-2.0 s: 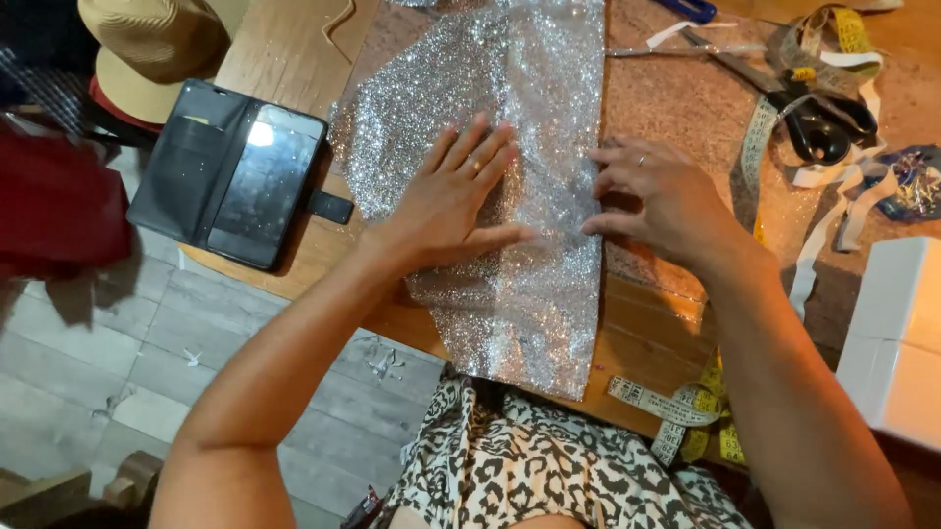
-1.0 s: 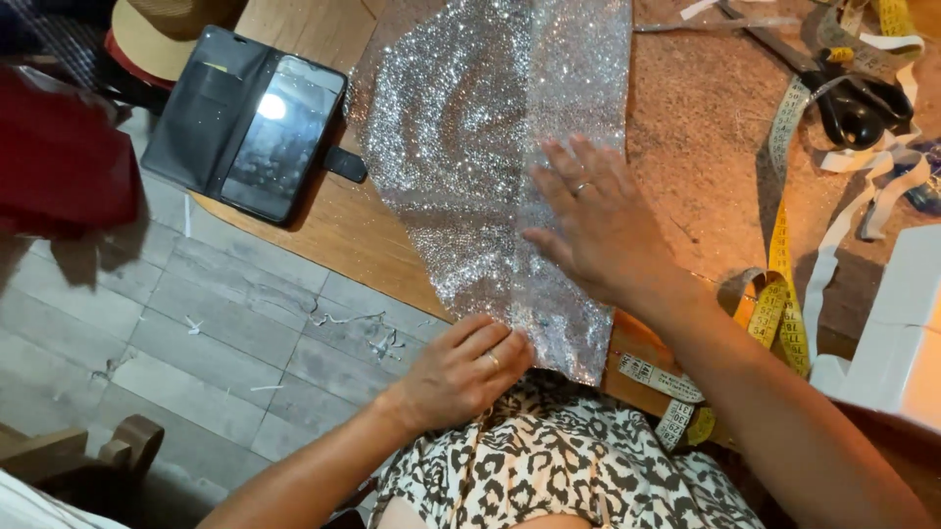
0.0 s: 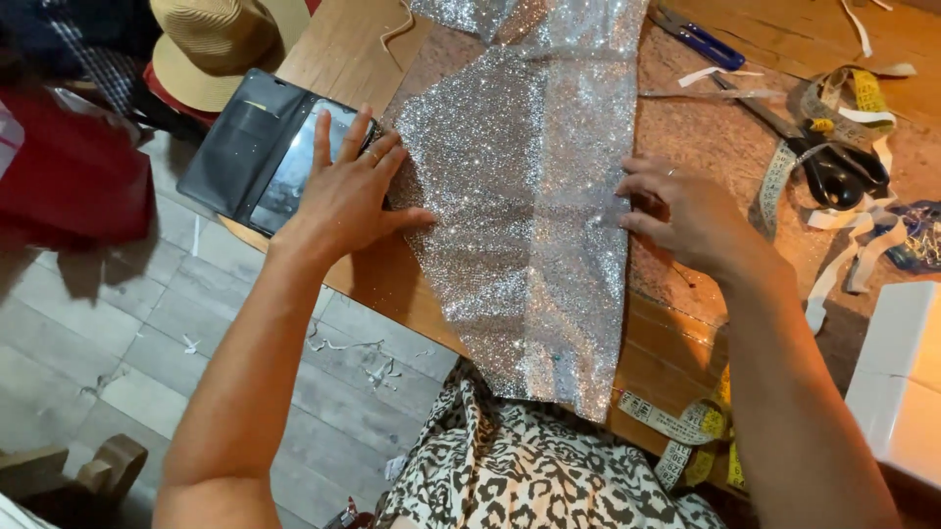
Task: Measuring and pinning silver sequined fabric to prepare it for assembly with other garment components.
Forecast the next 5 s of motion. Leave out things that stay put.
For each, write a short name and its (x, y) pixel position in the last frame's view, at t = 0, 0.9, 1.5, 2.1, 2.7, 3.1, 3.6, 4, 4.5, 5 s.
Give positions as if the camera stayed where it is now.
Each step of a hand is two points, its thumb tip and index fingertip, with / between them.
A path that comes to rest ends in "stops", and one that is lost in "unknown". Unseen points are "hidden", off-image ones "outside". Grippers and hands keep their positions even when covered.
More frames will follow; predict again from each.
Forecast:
silver sequined fabric: (522, 191) (510, 208) (512, 220) (528, 230) (539, 199) stops
yellow and white measuring tape: (713, 411) (713, 411) (713, 411) (762, 345) (775, 338) (780, 329) stops
left hand: (437, 219)/(407, 144) (448, 264)/(444, 232) (512, 390)/(507, 387) (532, 373)/(555, 376) (618, 379)/(649, 327) (603, 366)/(642, 366) (612, 361)/(638, 356) (594, 365)/(647, 365) (582, 366)/(645, 367) (599, 362)/(640, 360)
right hand: (619, 222)/(616, 198) (611, 252)/(616, 230) (634, 331)/(629, 316) (664, 436)/(673, 416) (692, 429)/(669, 414) (693, 392)/(711, 379) (655, 399)/(660, 383) (659, 396)/(661, 381) (659, 404)/(666, 397) (687, 404)/(699, 411)

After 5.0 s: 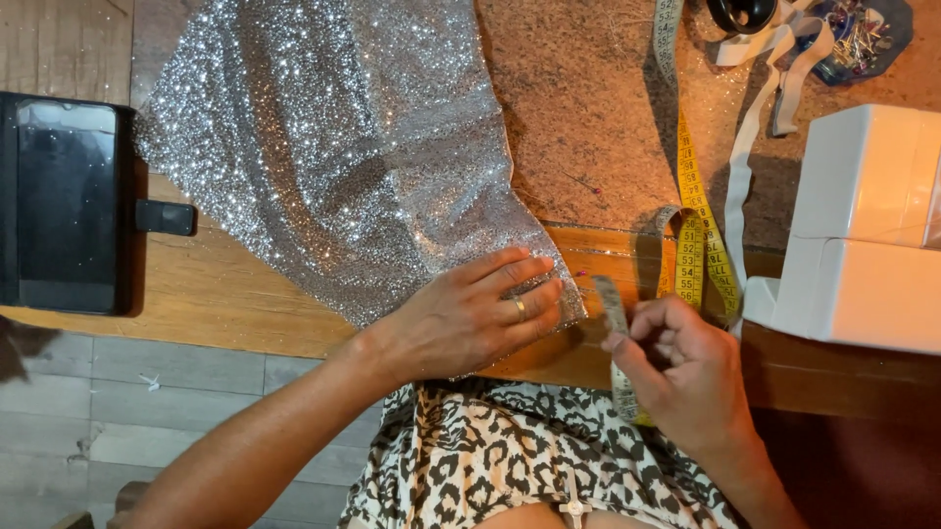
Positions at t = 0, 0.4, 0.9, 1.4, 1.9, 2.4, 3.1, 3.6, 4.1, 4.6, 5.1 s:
silver sequined fabric: (356, 159) (355, 161) (355, 157) (356, 158) (355, 158) (356, 161) (358, 173) (357, 165) (362, 166) (360, 167) (356, 185)
yellow and white measuring tape: (692, 238) (693, 237) (693, 236) (693, 237) (693, 236) (692, 236) (686, 243) (690, 241) (691, 240) (691, 240) (671, 257)
left hand: (513, 322)/(554, 310) (511, 319)/(544, 312) (516, 318)/(549, 312) (517, 326)/(553, 320) (498, 330)/(557, 315) (509, 330)/(562, 321) (546, 302)/(573, 250) (519, 356)/(538, 334) (540, 333)/(576, 313) (527, 335)/(573, 313) (453, 374)/(466, 365)
right hand: (616, 342)/(629, 346) (576, 353)/(597, 340) (595, 348)/(589, 330) (585, 361)/(578, 341) (589, 354)/(593, 330) (586, 349)/(597, 332) (595, 366)/(606, 346) (600, 336)/(614, 323) (600, 337)/(613, 333) (604, 338)/(615, 331) (518, 374)/(528, 363)

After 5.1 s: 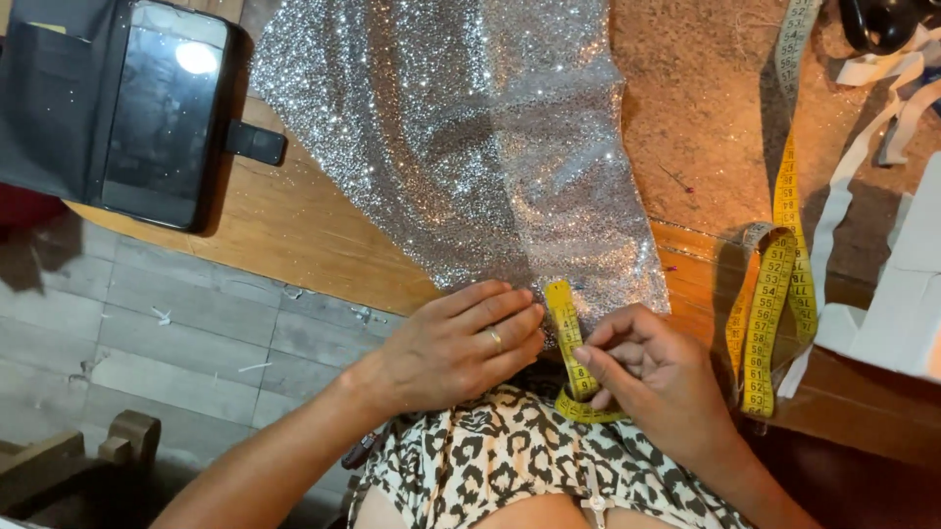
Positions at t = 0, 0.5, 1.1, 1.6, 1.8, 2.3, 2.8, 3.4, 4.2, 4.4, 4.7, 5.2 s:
silver sequined fabric: (463, 140) (460, 154) (465, 161) (464, 162) (465, 160) (465, 159) (465, 160) (465, 153) (474, 128) (474, 129) (472, 128) (465, 129)
yellow and white measuring tape: (779, 264) (776, 262) (776, 262) (777, 262) (776, 262) (777, 263) (779, 262) (780, 262) (794, 252) stops
left hand: (525, 347)/(539, 340) (529, 333)/(539, 331) (528, 332)/(541, 329) (527, 340)/(550, 329) (526, 342)/(550, 328) (529, 346)/(549, 334) (533, 346)/(550, 333) (528, 342)/(557, 330) (626, 334)/(648, 313) (626, 334)/(648, 315) (618, 333)/(653, 312) (613, 336)/(650, 310)
right hand: (581, 361)/(592, 352) (577, 366)/(585, 362) (576, 379)/(582, 372) (573, 375)/(581, 369) (571, 374)/(580, 368) (571, 374)/(577, 367) (570, 376)/(575, 365) (572, 380)/(586, 371) (664, 355)/(667, 339) stops

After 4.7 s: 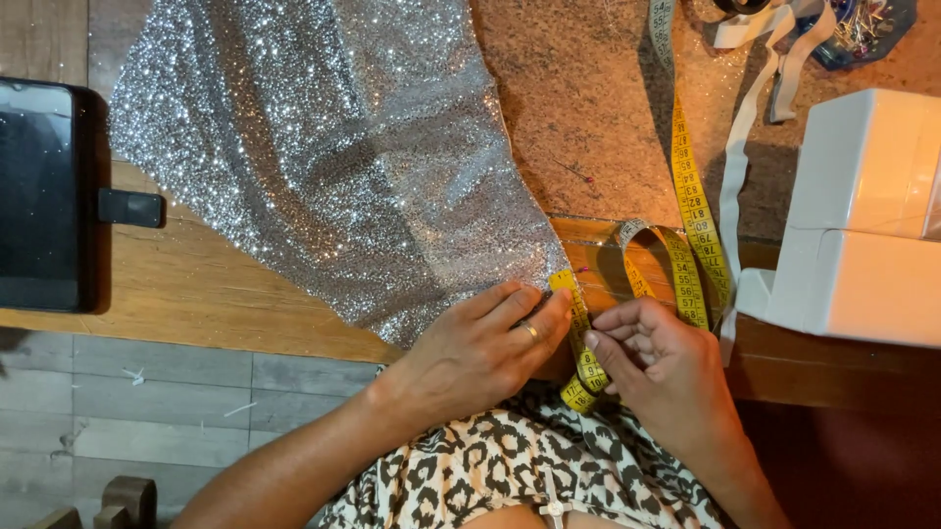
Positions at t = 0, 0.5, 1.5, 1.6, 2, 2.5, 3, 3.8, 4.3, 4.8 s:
silver sequined fabric: (346, 159) (343, 159) (342, 159) (343, 160) (343, 160) (341, 163) (341, 160) (338, 192) (333, 199) (334, 201)
yellow and white measuring tape: (698, 228) (698, 226) (695, 225) (696, 226) (695, 228) (697, 233) (694, 232) (662, 263) (665, 257) (668, 255)
left hand: (536, 340)/(565, 314) (535, 343)/(567, 310) (533, 342)/(570, 313) (534, 340)/(571, 310) (535, 341)/(570, 317) (537, 338)/(558, 320) (524, 346)/(563, 313) (427, 377)/(443, 368) (425, 366)/(428, 365) (426, 366)/(437, 360)
right hand: (590, 342)/(596, 330) (588, 345)/(594, 331) (592, 351)/(599, 337) (593, 350)/(598, 335) (590, 350)/(587, 328) (589, 356)/(583, 336) (589, 355)/(585, 334) (506, 397)/(496, 378) (511, 389)/(511, 371) (504, 397)/(503, 376)

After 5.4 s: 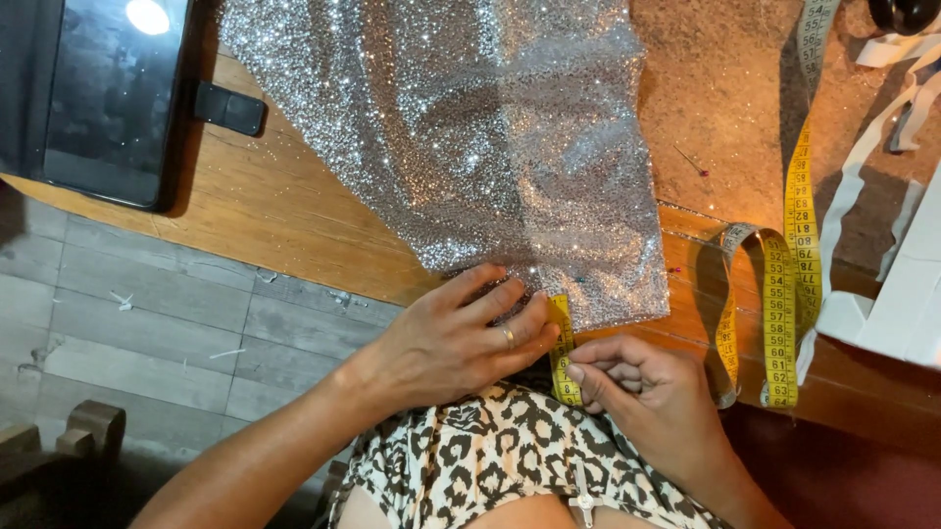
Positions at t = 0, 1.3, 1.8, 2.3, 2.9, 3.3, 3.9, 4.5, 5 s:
yellow and white measuring tape: (794, 262) (790, 242) (788, 236) stops
left hand: (522, 346)/(557, 328) (523, 363)/(542, 331) (524, 363)/(547, 329) (520, 361)/(546, 330) (518, 373)/(548, 329) (516, 362)/(553, 331) (514, 381)/(549, 333) stops
right hand: (574, 382)/(570, 362) (587, 298)/(594, 280) (600, 312)/(589, 294) (600, 313)/(597, 289) (593, 301)/(580, 284) (593, 304)/(580, 287) (586, 299)/(570, 285) (577, 332)/(570, 298) (576, 333)/(558, 296)

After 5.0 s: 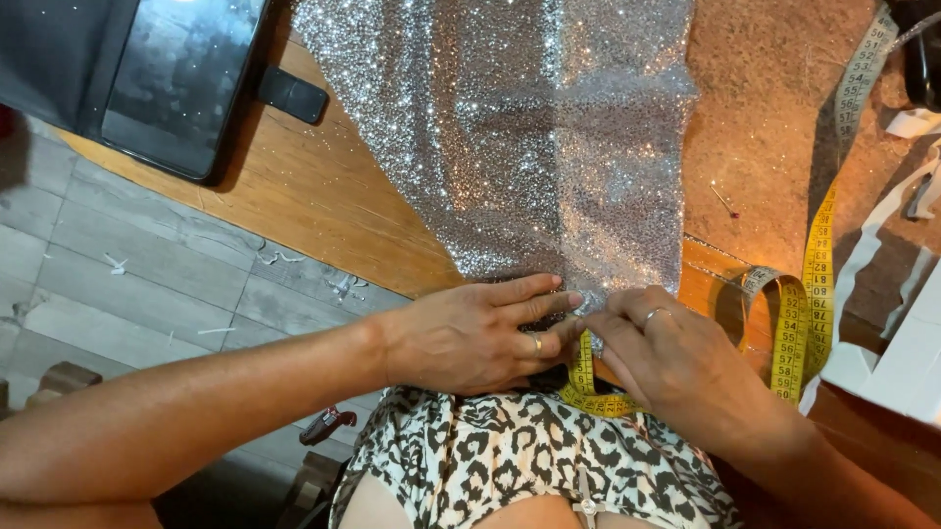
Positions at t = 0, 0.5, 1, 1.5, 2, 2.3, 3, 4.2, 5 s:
silver sequined fabric: (518, 150) (518, 149) (523, 146) (546, 129) (547, 124) (544, 133) (542, 165) (533, 86) (509, 69)
yellow and white measuring tape: (816, 287) (815, 287) (819, 276) (845, 281) (853, 300) (847, 300) (840, 316) (821, 269) (821, 269)
left hand: (534, 388)/(570, 354) (531, 396)/(575, 348) (534, 400)/(571, 347) (546, 405)/(578, 345) (558, 405)/(583, 355) (556, 350)/(583, 360) (573, 383)/(588, 389) (620, 405)/(661, 342) (553, 429)/(624, 353)
right hand: (598, 353)/(585, 316) (616, 326)/(600, 310) (665, 312)/(654, 292) (728, 333)/(732, 308) (674, 333)/(674, 312) (676, 341)/(672, 318) (667, 421)/(672, 394) outside outside

